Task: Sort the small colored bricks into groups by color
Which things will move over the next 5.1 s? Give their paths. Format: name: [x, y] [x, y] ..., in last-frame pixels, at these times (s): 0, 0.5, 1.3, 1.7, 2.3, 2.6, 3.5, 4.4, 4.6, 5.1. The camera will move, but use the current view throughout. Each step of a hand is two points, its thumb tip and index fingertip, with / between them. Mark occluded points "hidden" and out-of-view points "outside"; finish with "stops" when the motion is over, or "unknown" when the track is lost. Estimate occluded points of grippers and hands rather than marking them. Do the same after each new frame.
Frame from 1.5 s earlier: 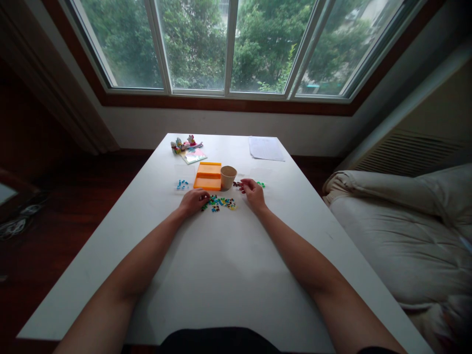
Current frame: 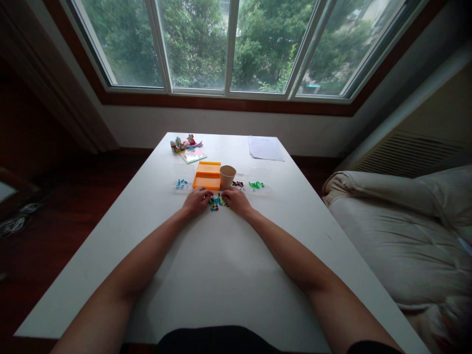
small green brick: hidden hidden [232, 185] [258, 179] [259, 178] hidden hidden hidden hidden hidden
right hand: [224, 196]/[221, 197] [225, 195]/[221, 195] [232, 190]/[229, 189] [260, 179]/[259, 178] [261, 177]/[260, 177] [267, 178]/[267, 177] [239, 189]/[235, 188] [219, 210]/[214, 208] [218, 212]/[213, 208] [217, 213]/[216, 211]

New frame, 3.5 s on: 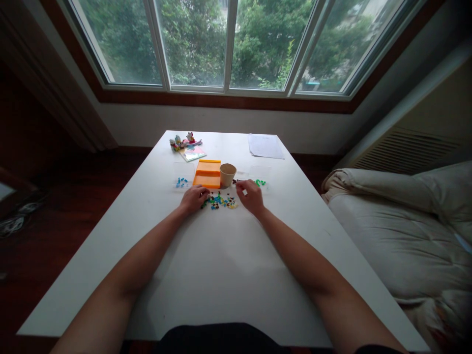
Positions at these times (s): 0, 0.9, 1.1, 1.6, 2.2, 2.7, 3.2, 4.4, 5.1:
right hand: [239, 187]/[235, 186] [219, 208]/[214, 206] [218, 210]/[214, 207] [218, 211]/[217, 210] [219, 209]/[219, 208] [222, 208]/[220, 207] [219, 211]/[217, 209] [239, 188]/[236, 187] [234, 202]/[231, 202]

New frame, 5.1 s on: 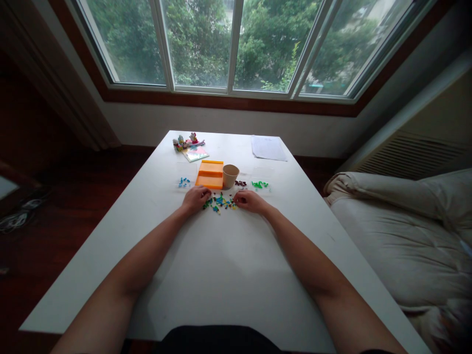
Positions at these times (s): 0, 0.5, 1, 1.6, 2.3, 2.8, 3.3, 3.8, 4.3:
small brown brick: hidden hidden hidden [235, 200] [240, 190] [247, 183] hidden hidden hidden
right hand: [237, 203]/[234, 203] [237, 202]/[237, 201] [240, 202]/[237, 201] [238, 204]/[235, 203] [243, 191]/[242, 190] [250, 182]/[249, 178] [231, 198]/[225, 196] [231, 198]/[226, 198] [229, 197]/[230, 197]

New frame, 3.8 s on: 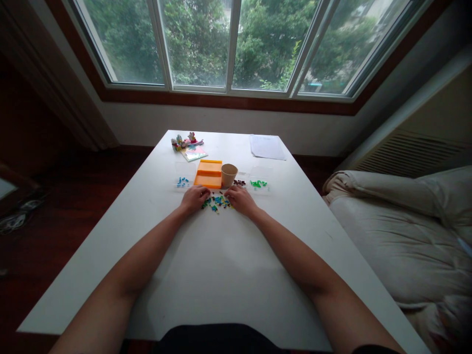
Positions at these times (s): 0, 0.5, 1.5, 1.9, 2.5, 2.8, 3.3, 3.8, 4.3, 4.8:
small green brick: hidden [227, 198] [260, 179] hidden hidden hidden hidden hidden hidden hidden
small green brick: hidden hidden hidden hidden hidden hidden hidden [219, 199] [246, 183] [263, 182]
left hand: [208, 194]/[210, 195] [209, 194]/[210, 195] [208, 194]/[210, 195] [207, 194]/[209, 195] [203, 202]/[205, 202] [205, 202]/[206, 201] [212, 199]/[212, 199] [220, 200]/[220, 201] [205, 199]/[205, 201] [203, 206]/[204, 206]
right hand: [229, 197]/[224, 197] [227, 197]/[228, 197] [263, 180]/[262, 179] [245, 185]/[242, 184] [226, 204]/[224, 206] [225, 203]/[223, 205] [223, 202]/[221, 202] [221, 202]/[220, 201] [247, 184]/[246, 184] [266, 182]/[266, 182]

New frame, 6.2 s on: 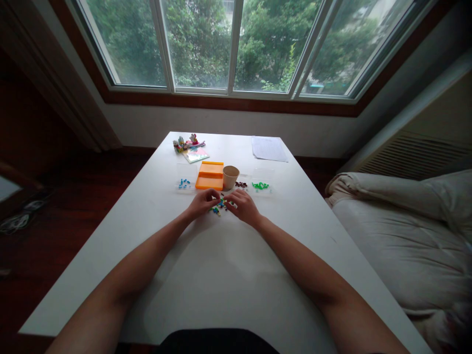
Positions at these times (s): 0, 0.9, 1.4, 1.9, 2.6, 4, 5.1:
small green brick: [223, 199] [255, 184] [259, 184] hidden hidden hidden hidden
left hand: [221, 201]/[219, 200] [212, 200]/[212, 201] [206, 205]/[206, 206] [210, 213]/[209, 210] [215, 211]/[216, 210] [217, 206]/[217, 206] [216, 211]/[218, 210]
right hand: [225, 204]/[224, 202] [256, 184]/[255, 183] [261, 183]/[260, 184] [250, 186]/[249, 188] [241, 192]/[240, 193] [251, 186]/[249, 185] [256, 185]/[254, 184]

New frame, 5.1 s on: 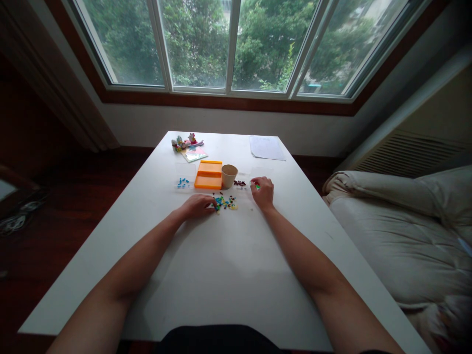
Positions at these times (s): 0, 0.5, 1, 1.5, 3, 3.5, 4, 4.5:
small blue brick: hidden hidden [215, 203] [189, 181] hidden hidden hidden hidden
small blue brick: hidden hidden hidden hidden [217, 204] [213, 198] [183, 180] hidden
left hand: [214, 209]/[217, 208] [214, 207]/[216, 207] [213, 206]/[215, 208] [189, 181]/[189, 180] [215, 208]/[218, 208] [212, 199]/[214, 199] [182, 180]/[182, 178] [198, 188]/[199, 189]
right hand: [253, 183]/[252, 182] [252, 183]/[250, 183] [251, 184]/[249, 184] [250, 185]/[247, 185] [246, 187]/[244, 187] [246, 187]/[243, 187] [234, 195]/[232, 196] [222, 210]/[219, 210]

